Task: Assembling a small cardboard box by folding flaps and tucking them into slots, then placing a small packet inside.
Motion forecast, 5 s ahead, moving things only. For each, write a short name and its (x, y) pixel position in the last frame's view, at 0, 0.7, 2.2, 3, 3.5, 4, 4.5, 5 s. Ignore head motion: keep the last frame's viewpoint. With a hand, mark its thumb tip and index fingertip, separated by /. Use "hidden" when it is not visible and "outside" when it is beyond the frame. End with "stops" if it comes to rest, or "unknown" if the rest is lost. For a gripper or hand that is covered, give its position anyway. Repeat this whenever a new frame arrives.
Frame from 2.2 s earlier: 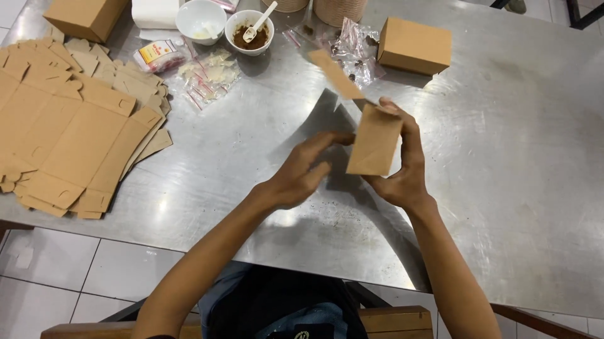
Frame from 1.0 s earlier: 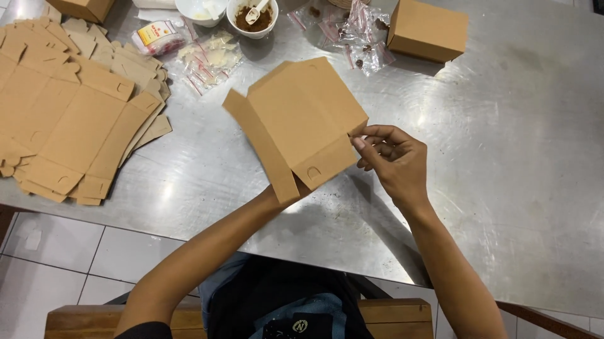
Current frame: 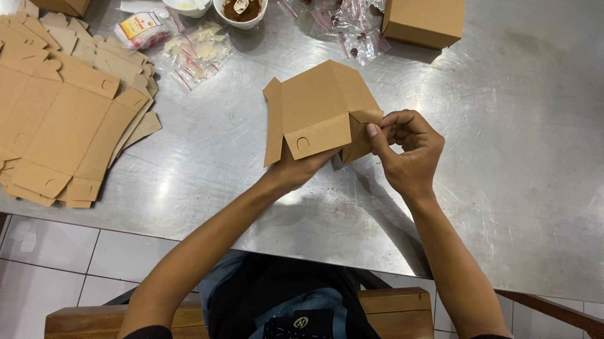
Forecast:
brown cardboard box with folding lid: (323, 113) (325, 115) (312, 121) (326, 106) (323, 111) (310, 110) (325, 100) (317, 103)
left hand: (343, 137)/(343, 126) (347, 140)/(342, 134) (350, 129)/(340, 111) (350, 134)/(340, 107) (352, 131)/(341, 110) (337, 128)/(336, 100) (290, 91)/(287, 79) (271, 79)/(220, 51)
right hand: (373, 123)/(383, 124) (369, 128)/(380, 129) (355, 140)/(370, 91) (352, 134)/(387, 83) (351, 139)/(383, 86) (325, 151)/(353, 102) (363, 147)/(377, 101) (340, 155)/(349, 114)

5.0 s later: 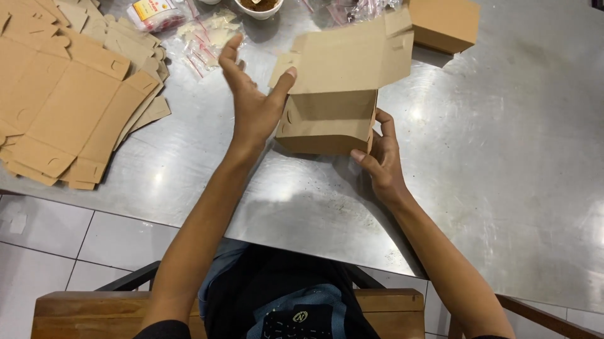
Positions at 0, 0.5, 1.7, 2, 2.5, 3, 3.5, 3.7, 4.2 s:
brown cardboard box with folding lid: (335, 99) (311, 110) (315, 104) (306, 116) (303, 106) (299, 103) (304, 93) (310, 94) (317, 92)
left hand: (290, 71)/(242, 39) (278, 82)/(255, 46) (348, 137)/(334, 145) (360, 132)/(349, 140) (353, 140)/(349, 143) (351, 138)/(346, 139) (352, 122)/(347, 114) (354, 132)/(351, 123) (358, 133)/(363, 128)
right hand: (356, 152)/(366, 112) (329, 176)/(334, 126) (384, 125)/(380, 114) (363, 131)/(365, 120) (373, 127)/(370, 115) (374, 129)/(366, 119) (372, 131)/(369, 119) (362, 134)/(361, 125) (373, 127)/(372, 119)

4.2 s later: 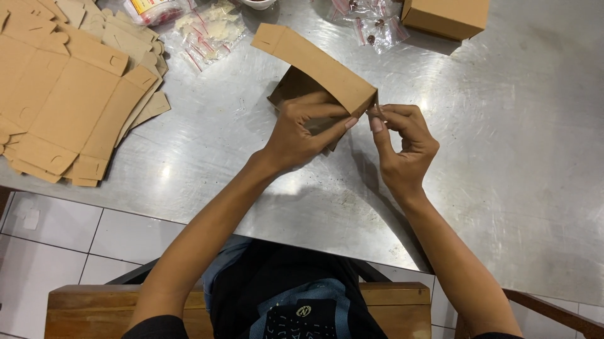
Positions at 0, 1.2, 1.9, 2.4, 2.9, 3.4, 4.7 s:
brown cardboard box with folding lid: (316, 83) (312, 84) (313, 89) (316, 87) (315, 88) (317, 76) (341, 94)
left hand: (359, 124)/(363, 119) (358, 128)/(356, 118) (357, 122)/(358, 118) (362, 130)/(356, 113) (362, 124)/(350, 116) (355, 117)/(348, 111) (310, 92)/(297, 76)
right hand: (375, 118)/(374, 110) (370, 116)/(371, 114) (364, 121)/(371, 109) (360, 119)/(365, 114) (358, 125)/(385, 104) (351, 123)/(377, 101) (380, 112)/(403, 85)

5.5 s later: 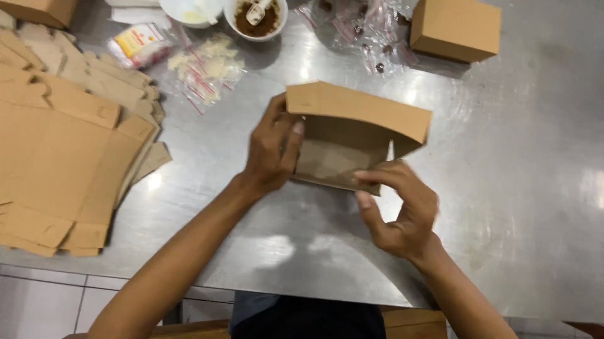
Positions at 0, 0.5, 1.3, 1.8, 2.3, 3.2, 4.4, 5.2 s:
brown cardboard box with folding lid: (351, 137) (384, 156) (386, 156) (387, 148) (385, 152) (387, 153) (379, 140) (311, 130)
left hand: (298, 119)/(308, 109) (327, 142)/(338, 120) (318, 140)/(322, 133) (329, 153)/(332, 144) (333, 155)/(337, 148) (333, 156)/(336, 152) (318, 137)/(312, 130) (269, 91)/(254, 89)
right hand: (358, 195)/(358, 176) (348, 156)/(343, 167) (348, 163)/(355, 158) (359, 158)/(370, 158) (342, 165)/(356, 161) (344, 164)/(352, 163) (340, 165)/(335, 140) (303, 201)/(291, 202)

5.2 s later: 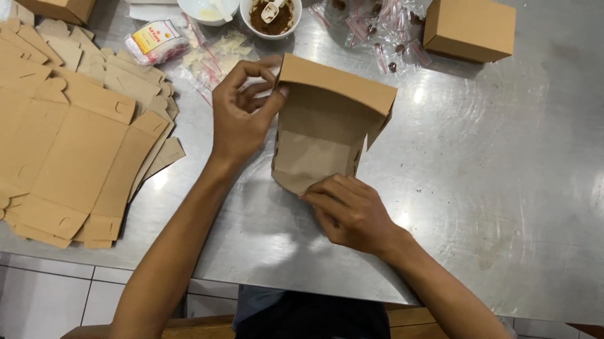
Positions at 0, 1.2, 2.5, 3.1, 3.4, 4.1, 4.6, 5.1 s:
brown cardboard box with folding lid: (326, 127) (338, 154) (334, 145) (335, 152) (333, 149) (327, 159) (330, 156) (333, 158)
small zip packet of white flakes: hidden hidden (307, 198) (299, 192) (301, 187) stops
small zip packet with a brown piece: (395, 64) (395, 64) (395, 64) (395, 64) (395, 64) (394, 66) (334, 187) (327, 192)
left hand: (285, 88)/(271, 86) (285, 101)/(266, 119) (294, 97)/(298, 95) (294, 97)/(299, 97) (296, 97)/(299, 97) (295, 97)/(299, 104) (294, 99)/(300, 102) (296, 100)/(301, 97)
right hand: (316, 199)/(304, 199) (222, 64)/(212, 63) (309, 180)/(297, 177) (327, 200)/(311, 209) (327, 191)/(309, 186) (408, 66)/(408, 67) (344, 205)/(341, 202) (403, 145)/(419, 115)

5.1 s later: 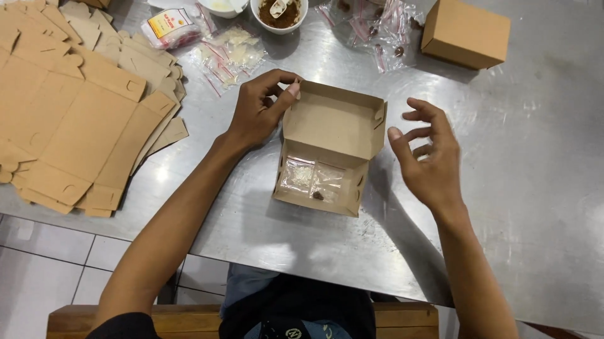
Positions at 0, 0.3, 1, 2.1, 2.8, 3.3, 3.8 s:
brown cardboard box with folding lid: (330, 149) (335, 145) (324, 150) (312, 178) (296, 182) (305, 175) (305, 175)
left hand: (297, 84)/(302, 82) (308, 96)/(314, 73) (337, 241)/(269, 179) (314, 239)/(279, 184) (309, 228)/(262, 180) (312, 239)/(276, 147) (333, 234)/(313, 124)
right hand: (395, 131)/(411, 103) (391, 146)/(402, 112) (354, 187)/(391, 137) (336, 216)/(341, 178) (327, 221)/(328, 189) (333, 203)/(330, 153) (293, 205)/(319, 134)

